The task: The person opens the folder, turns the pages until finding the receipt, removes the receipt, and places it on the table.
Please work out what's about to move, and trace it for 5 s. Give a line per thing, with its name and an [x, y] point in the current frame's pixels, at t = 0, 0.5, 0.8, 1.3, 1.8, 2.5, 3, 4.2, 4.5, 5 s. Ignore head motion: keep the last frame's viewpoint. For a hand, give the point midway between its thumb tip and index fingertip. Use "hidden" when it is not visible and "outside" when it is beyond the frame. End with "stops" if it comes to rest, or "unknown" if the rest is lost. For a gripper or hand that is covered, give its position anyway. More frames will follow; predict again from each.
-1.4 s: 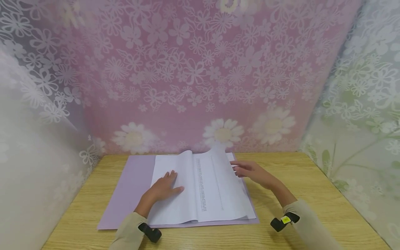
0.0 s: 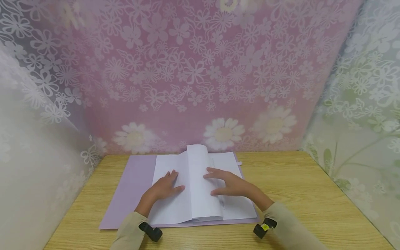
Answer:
white printed page: [202, 183] [196, 186] [194, 185] [187, 185] [183, 185] [176, 188] stops
white printed page: [230, 197] [230, 197] [230, 197] [230, 197] [230, 197] [230, 197] [230, 197] [230, 197] [223, 180] [222, 181]
right hand: [212, 185] [205, 187] [202, 185] [196, 183] [194, 186] [190, 194] [189, 198] [229, 157] [233, 159] [235, 161]

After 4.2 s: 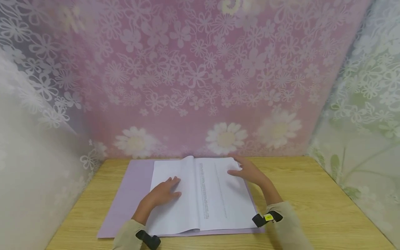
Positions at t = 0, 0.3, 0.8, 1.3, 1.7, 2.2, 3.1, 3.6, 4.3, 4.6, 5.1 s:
white printed page: [224, 192] [224, 192] [224, 192] [224, 193] [224, 192] [224, 191] [224, 190] [223, 192] [216, 190] [209, 192] [203, 192]
right hand: [232, 162] [236, 164] [237, 167] [238, 167] [238, 166] [239, 160] [240, 164] [232, 172] [219, 180] [215, 183] [208, 184]

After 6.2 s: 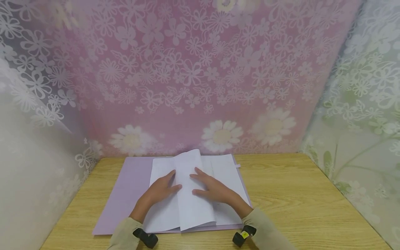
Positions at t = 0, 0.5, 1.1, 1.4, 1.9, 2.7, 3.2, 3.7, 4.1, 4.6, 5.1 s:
white printed page: [191, 190] [188, 189] [185, 190] [180, 191] [175, 193] [170, 195] stops
right hand: [196, 183] [192, 184] [189, 195] [189, 201] [187, 209] [210, 168] [231, 159] [234, 163] [234, 164] [234, 161] [237, 161]

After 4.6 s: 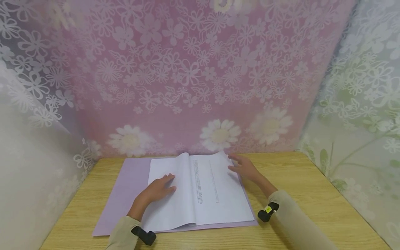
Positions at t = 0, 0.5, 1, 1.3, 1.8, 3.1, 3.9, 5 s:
white printed page: [219, 187] [219, 186] [217, 187] [213, 186] [199, 185] [189, 187] [187, 188] [181, 190]
right hand: [232, 160] [235, 160] [228, 172] [221, 177] [209, 182] [198, 188] [197, 190] [191, 192]

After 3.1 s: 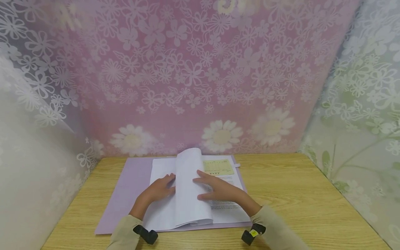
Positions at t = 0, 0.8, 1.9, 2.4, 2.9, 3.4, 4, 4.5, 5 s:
white printed page: [191, 187] [189, 188] [183, 190] [180, 190] [176, 190] [172, 191] stops
right hand: [199, 188] [199, 190] [193, 192] [193, 193] [192, 199] [191, 201] [191, 199] [192, 196] [207, 169]

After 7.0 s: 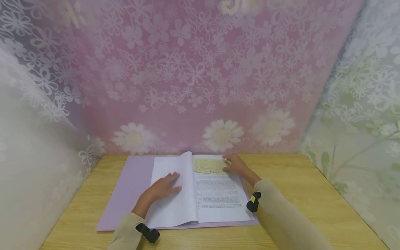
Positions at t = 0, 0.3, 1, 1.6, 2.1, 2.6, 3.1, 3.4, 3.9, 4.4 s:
yellow paper receipt: [213, 166] [213, 166] [213, 165] [217, 161] [234, 158] [255, 157] [264, 157] [269, 159] [267, 163] [266, 167]
right hand: [226, 162] [227, 162] [225, 157] [232, 150] [251, 147] [274, 146] [284, 145] [288, 147] [285, 155] [284, 163]

